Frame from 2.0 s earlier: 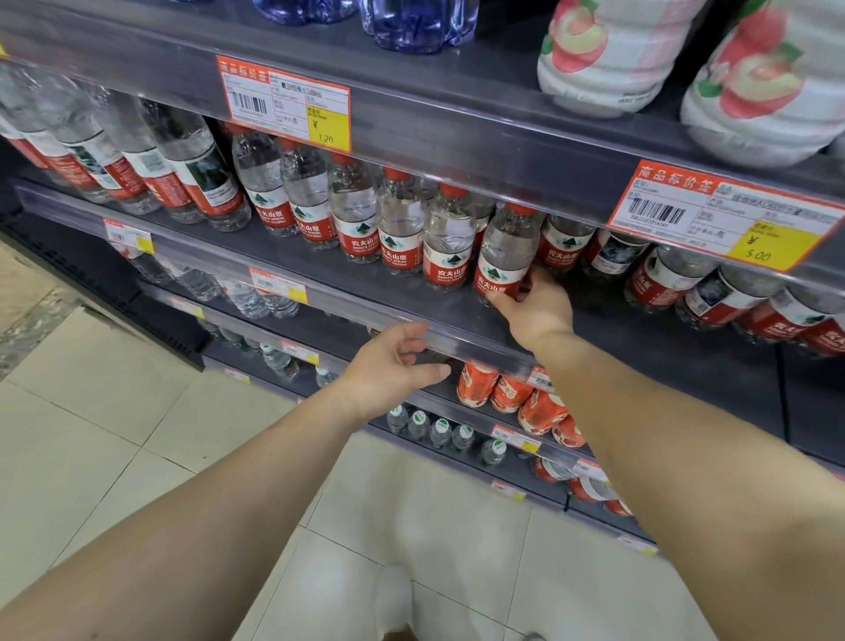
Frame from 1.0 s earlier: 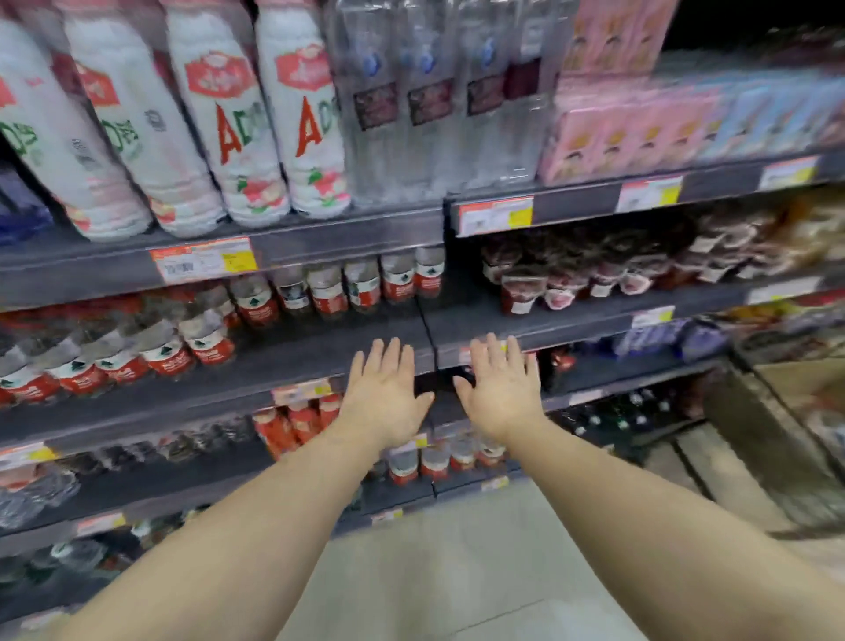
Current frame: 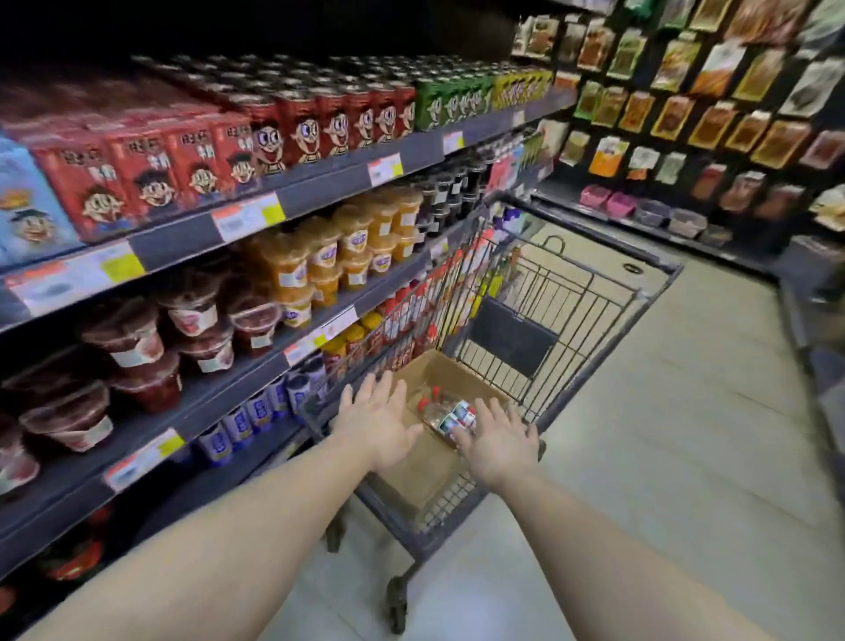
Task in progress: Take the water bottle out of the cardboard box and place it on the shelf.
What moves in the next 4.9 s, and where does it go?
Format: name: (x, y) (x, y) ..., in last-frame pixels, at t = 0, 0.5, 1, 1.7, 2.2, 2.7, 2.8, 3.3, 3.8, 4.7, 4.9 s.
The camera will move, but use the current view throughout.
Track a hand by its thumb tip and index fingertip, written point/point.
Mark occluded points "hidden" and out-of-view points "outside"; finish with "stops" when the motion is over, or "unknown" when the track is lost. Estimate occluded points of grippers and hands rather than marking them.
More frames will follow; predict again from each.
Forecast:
red-capped water bottle: (441, 419) (441, 419) (438, 412) (421, 407) (409, 417) (409, 424) (409, 421) (280, 498) hidden hidden hidden
red-capped water bottle: (458, 411) (458, 411) (458, 411) (458, 411) (454, 407) (437, 414) (432, 414) (322, 472) outside hidden hidden
left hand: (423, 416)/(400, 372) (412, 369)/(383, 351) (418, 413)/(392, 403) (431, 392)/(406, 419) (427, 410)/(414, 425) (425, 419)/(415, 434) (427, 417)/(416, 432) (341, 489)/(303, 497) unknown
right hand: (456, 419)/(479, 393) (461, 378)/(467, 364) (450, 427)/(451, 407) (428, 409)/(418, 421) (457, 418)/(467, 403) (443, 415)/(436, 421) (441, 412)/(433, 426) (333, 483)/(305, 511) unknown

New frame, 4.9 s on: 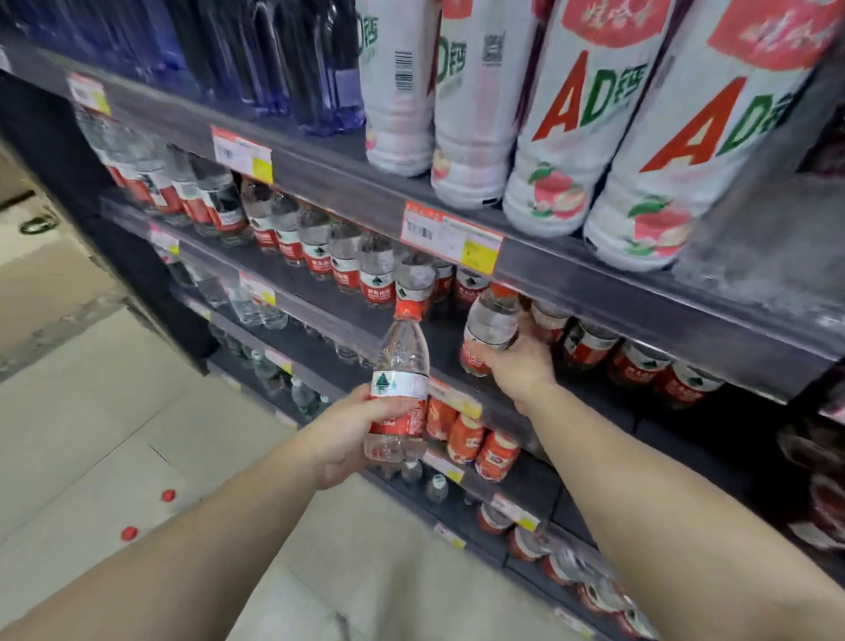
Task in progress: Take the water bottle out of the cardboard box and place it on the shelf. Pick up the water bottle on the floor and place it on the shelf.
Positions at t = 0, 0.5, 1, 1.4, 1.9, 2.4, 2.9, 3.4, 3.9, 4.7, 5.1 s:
red-capped water bottle: (399, 383) (351, 347) (356, 350) (450, 338) (497, 314) stops
red-capped water bottle: (490, 330) (462, 300) (456, 297) stops
left hand: (421, 411)/(421, 393) (353, 367)/(369, 359) (362, 371)/(373, 360) (450, 391)/(456, 340) (407, 374)/(411, 354) (403, 375)/(406, 358) (394, 361)/(391, 338) (208, 465)/(201, 398) outside (66, 493)/(72, 469) (133, 546)/(144, 511)
right hand: (466, 340)/(492, 320) (444, 317)/(477, 305) (441, 312)/(482, 306) (422, 357)/(443, 340) (477, 319)/(508, 306) (479, 327)/(512, 308) (464, 361)/(500, 350) (256, 461)/(299, 406) outside/(33, 430) (110, 467)/(128, 442) (165, 507)/(167, 483)

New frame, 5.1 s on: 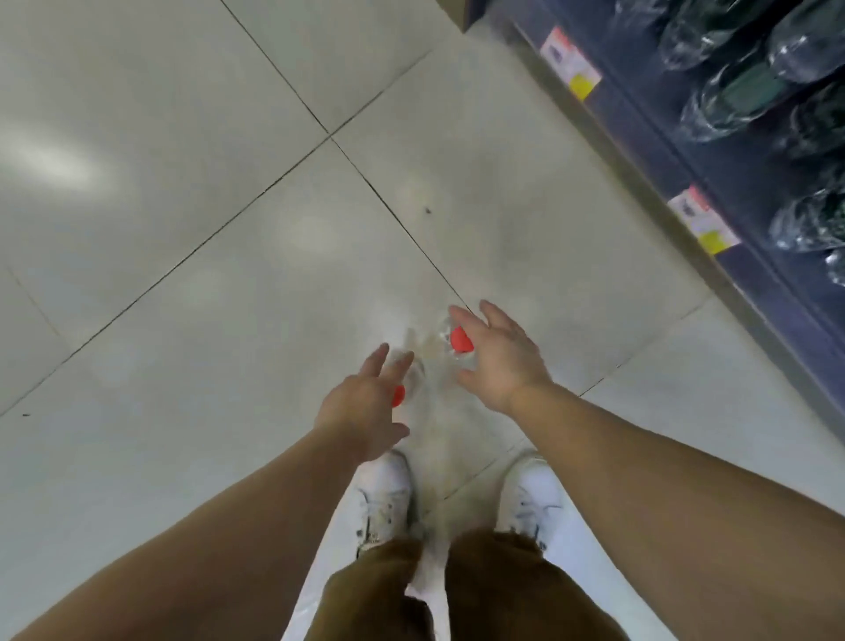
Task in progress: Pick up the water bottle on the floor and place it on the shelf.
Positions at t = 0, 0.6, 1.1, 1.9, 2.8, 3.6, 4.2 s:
red-capped water bottle: (403, 387) (535, 423) hidden hidden hidden hidden hidden
red-capped water bottle: (457, 338) (648, 421) hidden hidden hidden hidden hidden
left hand: (404, 425)/(408, 349) (600, 513)/(561, 392) unknown
right hand: (459, 366)/(451, 307) (758, 512)/(765, 397) unknown

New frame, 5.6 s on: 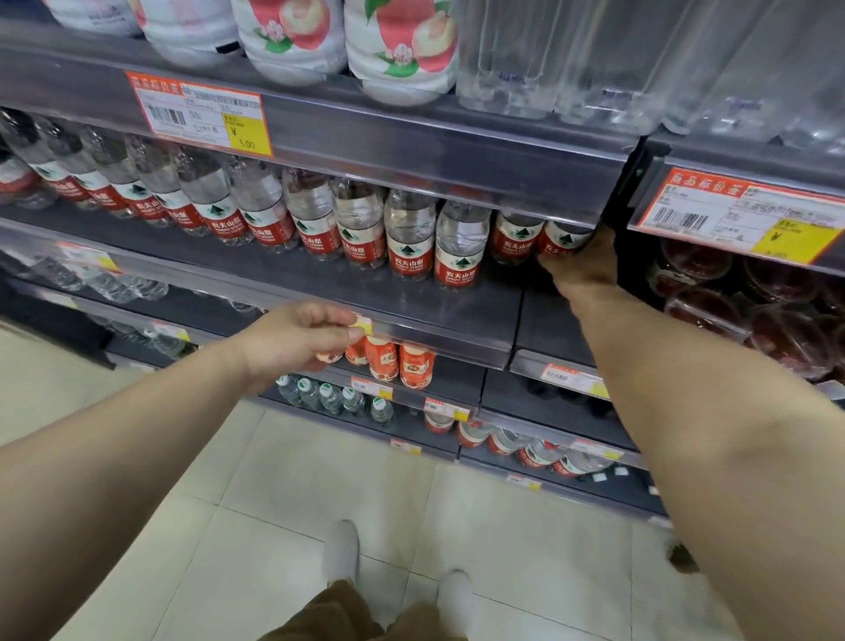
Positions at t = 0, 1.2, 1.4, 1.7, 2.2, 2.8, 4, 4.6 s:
red-capped water bottle: (565, 239) (512, 251) stops
left hand: (361, 336)/(361, 324) (371, 336)/(374, 332) (377, 336)/(380, 332) (379, 340)/(381, 336) (417, 333)/(405, 307) (298, 630)/(295, 502) unknown
right hand: (537, 249)/(576, 228) (487, 276)/(520, 258) (487, 278)/(520, 258) (485, 280)/(520, 258) (506, 307)/(549, 272) (446, 598)/(526, 506) unknown

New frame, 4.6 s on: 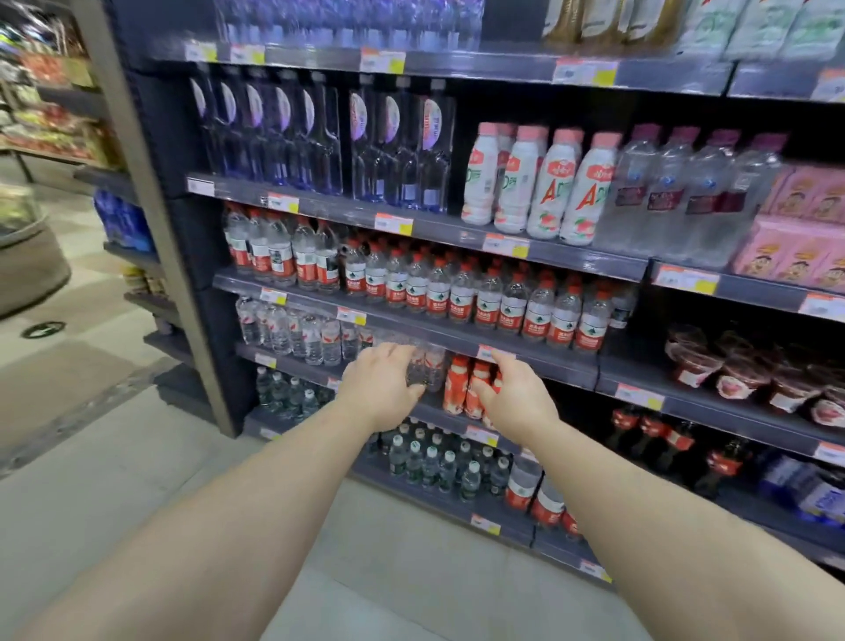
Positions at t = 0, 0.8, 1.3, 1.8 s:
left hand: (424, 380)/(411, 344) (342, 284)/(337, 267) (351, 263)/(341, 266) (356, 270)/(347, 261)
right hand: (474, 374)/(491, 344) (380, 281)/(391, 270) (368, 254)/(382, 265) (366, 255)/(370, 269)

